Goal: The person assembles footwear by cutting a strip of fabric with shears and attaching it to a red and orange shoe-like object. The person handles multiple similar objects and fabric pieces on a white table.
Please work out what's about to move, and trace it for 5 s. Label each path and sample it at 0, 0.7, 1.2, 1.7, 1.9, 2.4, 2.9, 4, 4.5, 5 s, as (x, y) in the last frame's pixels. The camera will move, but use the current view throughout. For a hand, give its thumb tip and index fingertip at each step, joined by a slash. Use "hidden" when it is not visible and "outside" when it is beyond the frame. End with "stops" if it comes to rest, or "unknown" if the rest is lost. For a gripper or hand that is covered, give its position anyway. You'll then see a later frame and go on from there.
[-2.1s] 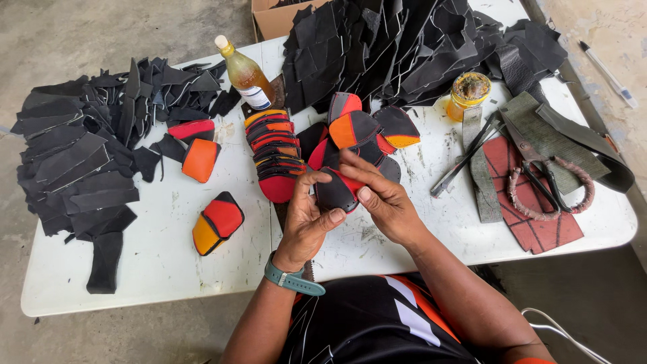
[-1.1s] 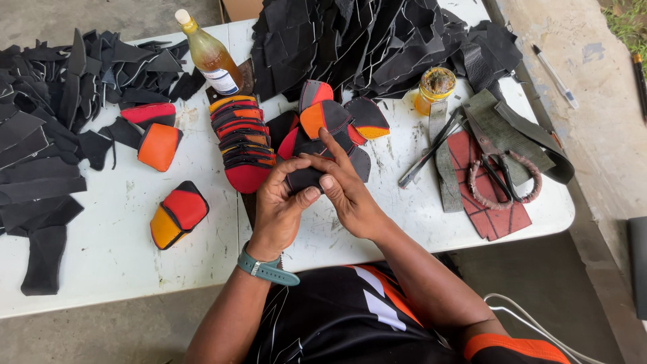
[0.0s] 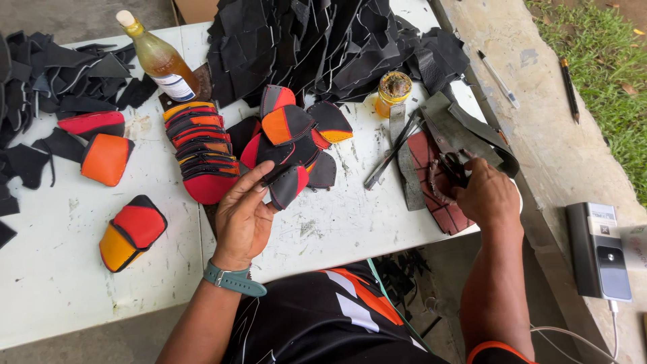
red and black padded piece: (288, 186) (297, 168) (324, 162) (329, 157) (324, 153) (320, 159) (305, 145) (286, 158) (243, 168) (255, 176)
shears with pink wrapped handles: (452, 164) (463, 161) (411, 162) (510, 146) (445, 157) (342, 170) (352, 220) (362, 201) (343, 160) (346, 148)
wide grey rectangular sheet: (455, 129) (436, 150) (388, 159) (389, 171) stops
left hand: (262, 186)/(269, 164) (274, 170)/(285, 147) (374, 195)/(354, 155) (338, 168)/(332, 149) (300, 164)/(311, 130) (305, 170)/(315, 141) (288, 157)/(292, 132) (276, 169)/(270, 140) (234, 183)/(224, 158) (246, 189)/(228, 172)
right hand: (445, 185)/(468, 167) (434, 166)/(437, 176) (411, 176)/(389, 188) (520, 158)/(469, 155) (381, 185)/(410, 175) (320, 168)/(344, 163) (353, 250)/(358, 255) (342, 225)/(352, 227) (342, 172)/(332, 168) (346, 163)/(351, 166)

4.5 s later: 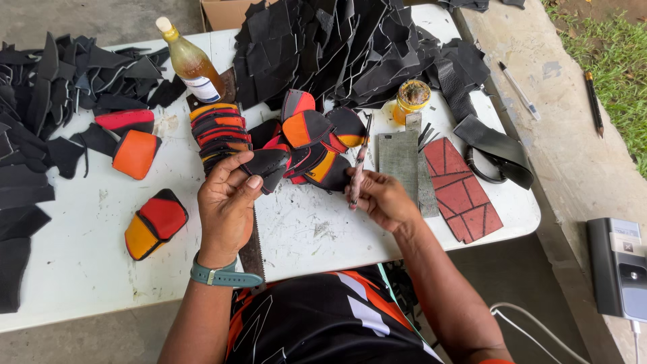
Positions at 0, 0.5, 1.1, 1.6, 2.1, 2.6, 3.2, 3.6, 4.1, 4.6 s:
red and black padded piece: (267, 167) (279, 175) (299, 186) (284, 202) (297, 196) (298, 178) (314, 174) (287, 195) (300, 190) (284, 214)
shears with pink wrapped handles: (360, 167) (362, 156) stops
left hand: (258, 181)/(251, 157) (269, 187)/(253, 170) (306, 200)/(295, 186) (260, 182)/(274, 170) (313, 230)/(284, 159) (307, 200)/(277, 145) (314, 195)/(278, 157) (299, 217)/(284, 167) (319, 206)/(296, 172) (278, 205)/(263, 190)
right hand: (359, 178)/(348, 174) (362, 170)/(367, 174) (309, 200)/(301, 165) (320, 200)/(296, 175) (329, 179)/(303, 162) (325, 179)/(299, 167) (345, 165)/(315, 153) (303, 212)/(294, 205) (317, 189)/(316, 191) (272, 238)/(269, 198)

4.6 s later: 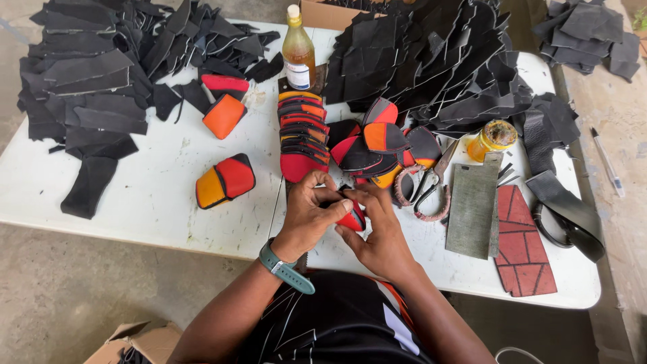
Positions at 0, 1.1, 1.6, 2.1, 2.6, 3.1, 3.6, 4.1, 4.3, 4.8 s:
red and black padded piece: (350, 212) (257, 190) stops
orange padded piece: (224, 116) (232, 102) (218, 127) (237, 126) (217, 127) (364, 193) (385, 239) (397, 256) (402, 244) (413, 208)
wide grey rectangular sheet: (470, 210) (470, 210) (470, 210) (470, 210) (470, 210) (471, 216) (520, 210) stops
bunch of thin black strips: (505, 174) (505, 174) (505, 174) (505, 174) (505, 174) (505, 174) (483, 195) (529, 184) (540, 179) (530, 193)
left hand: (349, 202)/(338, 185) (232, 111)/(221, 121) (319, 189)/(289, 139) (240, 128)/(210, 95) (222, 129)/(202, 116) (359, 198)/(365, 179) (398, 231)/(395, 200) (425, 251)/(435, 222) (411, 235)/(425, 212) (406, 212)/(412, 182)
right hand: (337, 231)/(349, 192) (300, 193)/(295, 169) (314, 99)/(310, 95) (338, 189)/(336, 175) (488, 215)/(506, 211) (480, 222)/(476, 220) (484, 197)/(473, 191) (527, 183)/(524, 181) (535, 182)/(532, 174) (485, 187)/(502, 181)

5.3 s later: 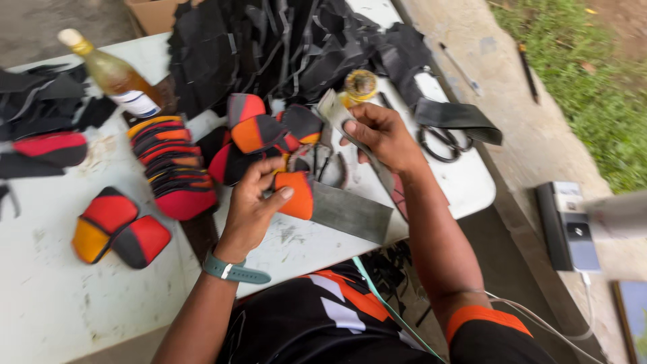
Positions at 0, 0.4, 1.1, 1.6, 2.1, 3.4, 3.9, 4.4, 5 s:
orange padded piece: (294, 195) (283, 197) (233, 138) (236, 156) (240, 246) (240, 222) stops
wide grey rectangular sheet: (346, 212) (346, 212) (346, 212) (346, 212) (346, 212) (346, 212) (346, 212) (346, 173) (329, 163)
narrow grey fabric strip: (359, 140) (296, 155) (266, 136) (269, 131) (338, 145) (230, 187) (240, 191) (257, 181) (295, 151)
wide grey strip with dark back: (459, 117) (459, 117) (459, 117) (459, 117) (459, 117) (470, 78) (395, 84) stops
left hand: (293, 192)/(284, 157) (290, 185)/(264, 128) (222, 126)/(203, 112) (223, 147)/(189, 123) (243, 228)/(235, 213) (246, 216)/(237, 192) (252, 218)/(248, 195) (270, 218)/(263, 183) (303, 190)/(294, 141)
right hand: (346, 123)/(343, 121) (314, 155)/(311, 139) (294, 167)/(279, 137) (296, 154)/(291, 136) (362, 134)/(355, 126) (493, 65)/(489, 64) (438, 125)/(442, 115) (361, 187)/(356, 178) (340, 186)/(338, 159)

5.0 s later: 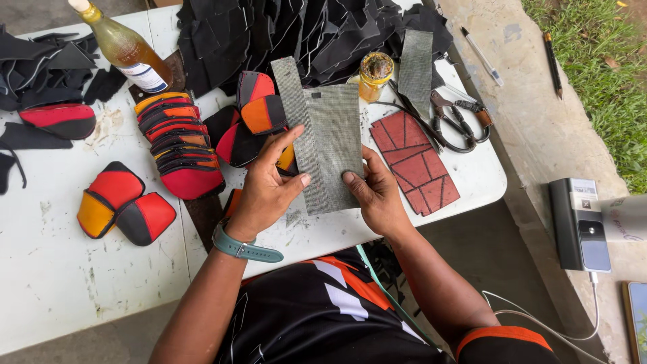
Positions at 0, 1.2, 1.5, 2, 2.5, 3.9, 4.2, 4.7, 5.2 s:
wide grey rectangular sheet: (333, 148) (403, 162) stops
narrow grey fabric strip: (300, 134) (294, 144) (315, 87) (316, 98) (295, 122) (287, 144) (324, 143) (318, 159) (305, 149)
wide grey strip with dark back: (416, 71) (433, 40) (397, 75) (352, 126) (388, 110) (376, 144) stops
left hand: (307, 176)/(300, 124) (297, 177)/(294, 134) (316, 147)/(312, 83) (328, 167)/(317, 99) (272, 153)/(287, 110) (291, 177)/(282, 135) (302, 179)/(286, 156) (318, 212)/(310, 188) (311, 203)/(308, 193)
right hand: (346, 174)/(346, 145) (427, 51)/(440, 46) (382, 103)/(404, 72) (339, 150)/(358, 94) (345, 153)/(352, 146) (338, 204)/(331, 187) (330, 186)/(327, 177) (331, 194)/(324, 161) (322, 204)/(317, 165)

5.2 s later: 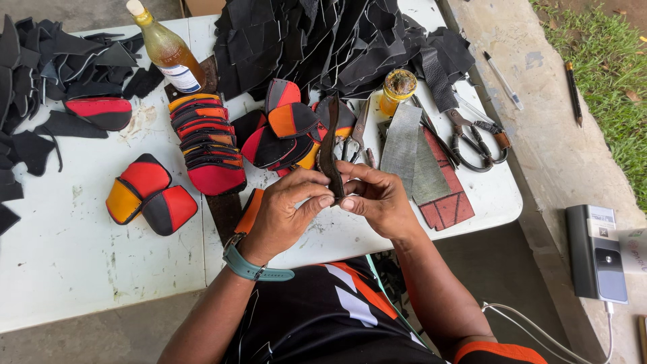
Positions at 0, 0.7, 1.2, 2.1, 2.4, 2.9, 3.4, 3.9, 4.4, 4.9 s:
narrow grey fabric strip: (330, 152) (333, 170) (248, 154) (223, 191) (221, 204) (258, 159) (281, 117) stops
black-handled shears: (466, 130) (466, 130) (466, 130) (467, 129) (476, 129) (487, 135) (307, 201) stops
thin grey strip layer: hidden hidden (354, 184) (402, 138) stops
left hand: (332, 202)/(330, 193) (324, 191)/(321, 183) (200, 143)/(196, 142) (217, 203)/(211, 176) (206, 231)/(214, 220) (252, 174)/(251, 154) (277, 139)/(270, 98) (284, 140)/(276, 96) (280, 141)/(273, 97) (280, 144)/(274, 100)
right hand: (341, 205)/(338, 168) (332, 195)/(340, 162) (401, 201)/(387, 188) (480, 157)/(481, 139) (506, 144)/(498, 129) (449, 172)/(465, 155) (301, 225)/(310, 213) (298, 218)/(313, 214) (299, 217)/(313, 217) (300, 217)/(313, 222)

